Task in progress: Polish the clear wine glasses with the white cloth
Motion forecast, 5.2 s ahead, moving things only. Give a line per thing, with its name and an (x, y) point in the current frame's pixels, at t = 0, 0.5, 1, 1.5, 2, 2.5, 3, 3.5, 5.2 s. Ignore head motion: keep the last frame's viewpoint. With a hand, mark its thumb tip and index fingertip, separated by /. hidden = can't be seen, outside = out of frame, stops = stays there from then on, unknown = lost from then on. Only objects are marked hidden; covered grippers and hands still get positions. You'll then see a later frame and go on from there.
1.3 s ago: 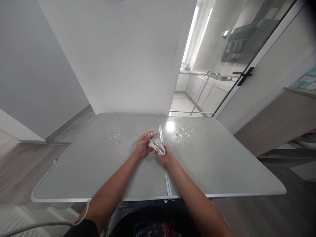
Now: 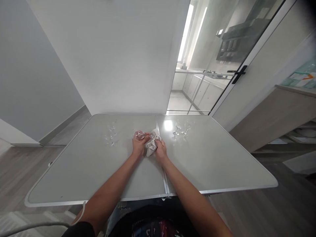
white cloth: (152, 144) (149, 148) (152, 145) (152, 145) (157, 143) (157, 146) (180, 143) (198, 141) (135, 141)
clear wine glass: (141, 136) (138, 135) (139, 135) (141, 136) (142, 136) (151, 140) (193, 138) (198, 131) (195, 128)
clear wine glass: (111, 138) (111, 138) (111, 138) (111, 138) (111, 138) (111, 138) (111, 138) (111, 138) (126, 129)
left hand: (148, 136)/(141, 133) (145, 134)/(139, 133) (146, 135)/(140, 132) (147, 135)/(141, 133) (147, 135)/(141, 132) (155, 142)/(152, 139) (155, 141)/(152, 140) (156, 140)/(156, 144) unknown
right hand: (155, 140)/(154, 137) (151, 143)/(149, 142) (154, 143)/(151, 138) (153, 143)/(152, 135) (160, 146)/(154, 142) (155, 143)/(153, 143) (186, 137)/(185, 135) (195, 132)/(196, 133) (133, 130)/(135, 132)

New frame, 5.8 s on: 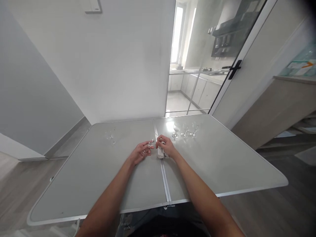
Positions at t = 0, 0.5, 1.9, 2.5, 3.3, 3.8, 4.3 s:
white cloth: (160, 153) (163, 144) (145, 147) (144, 157) (157, 137) (157, 145) (156, 142)
clear wine glass: (150, 146) (149, 142) (130, 141) (131, 140) (150, 143) (153, 146) (152, 145)
left hand: (147, 146)/(152, 142) (146, 143)/(144, 137) (138, 140)/(138, 138) (139, 141)/(140, 141) (152, 150)/(147, 142) (153, 150)/(150, 146) (152, 148)/(148, 150)
right hand: (156, 142)/(158, 143) (163, 138)/(165, 132) (153, 150)/(151, 146) (151, 153)/(150, 152) (161, 139)/(161, 137) (160, 141)/(156, 133) (161, 141)/(158, 131)

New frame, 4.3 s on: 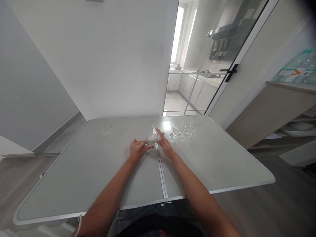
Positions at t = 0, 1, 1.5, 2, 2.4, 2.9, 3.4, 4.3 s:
white cloth: (154, 139) (156, 140) (157, 140) (158, 142) (156, 143) (153, 141) (162, 135) (157, 134)
right hand: (160, 139)/(157, 129) (164, 135)/(157, 130) (164, 134)/(157, 133) (165, 133)/(157, 135) (161, 135)/(154, 137) (159, 136)/(153, 135) (167, 132)/(171, 126) (153, 143)/(152, 143)

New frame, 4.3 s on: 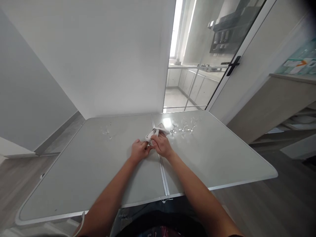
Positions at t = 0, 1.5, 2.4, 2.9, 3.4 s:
white cloth: (157, 132) (155, 135) (151, 141) (147, 135) (156, 140)
left hand: (151, 146)/(147, 149) (151, 143)/(146, 150) (145, 138)/(146, 145) (149, 142)/(148, 145) (152, 146)/(151, 146)
right hand: (154, 141)/(152, 142) (165, 131)/(162, 138) (158, 135)/(158, 140) (145, 149)/(144, 148) (162, 132)/(160, 138)

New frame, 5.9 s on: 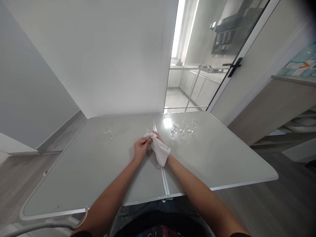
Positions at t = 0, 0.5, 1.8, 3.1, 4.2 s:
white cloth: (160, 151) (151, 152) (156, 154) (151, 154) (150, 152)
clear wine glass: (150, 140) (146, 143) (146, 138) (145, 139) (144, 136)
left hand: (150, 140)/(151, 142) (148, 140)/(147, 139) (144, 140)/(148, 133) (146, 138)/(145, 134) (145, 138)/(145, 132)
right hand: (152, 138)/(151, 132) (151, 140)/(151, 140) (151, 143)/(150, 146) (149, 144)/(150, 144) (148, 145)/(149, 144)

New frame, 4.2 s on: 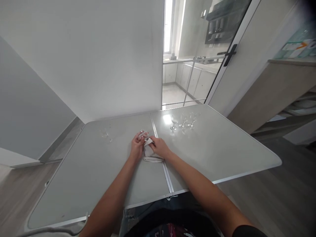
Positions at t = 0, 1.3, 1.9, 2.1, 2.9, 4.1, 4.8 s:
white cloth: (151, 151) hidden (153, 142) (153, 137) (150, 134) (148, 138) (148, 140)
clear wine glass: (143, 136) (137, 136) (142, 140) (137, 140) stops
left hand: (144, 138)/(143, 132) (139, 136)/(135, 132) (152, 140)/(149, 137) (146, 137)/(145, 136) stops

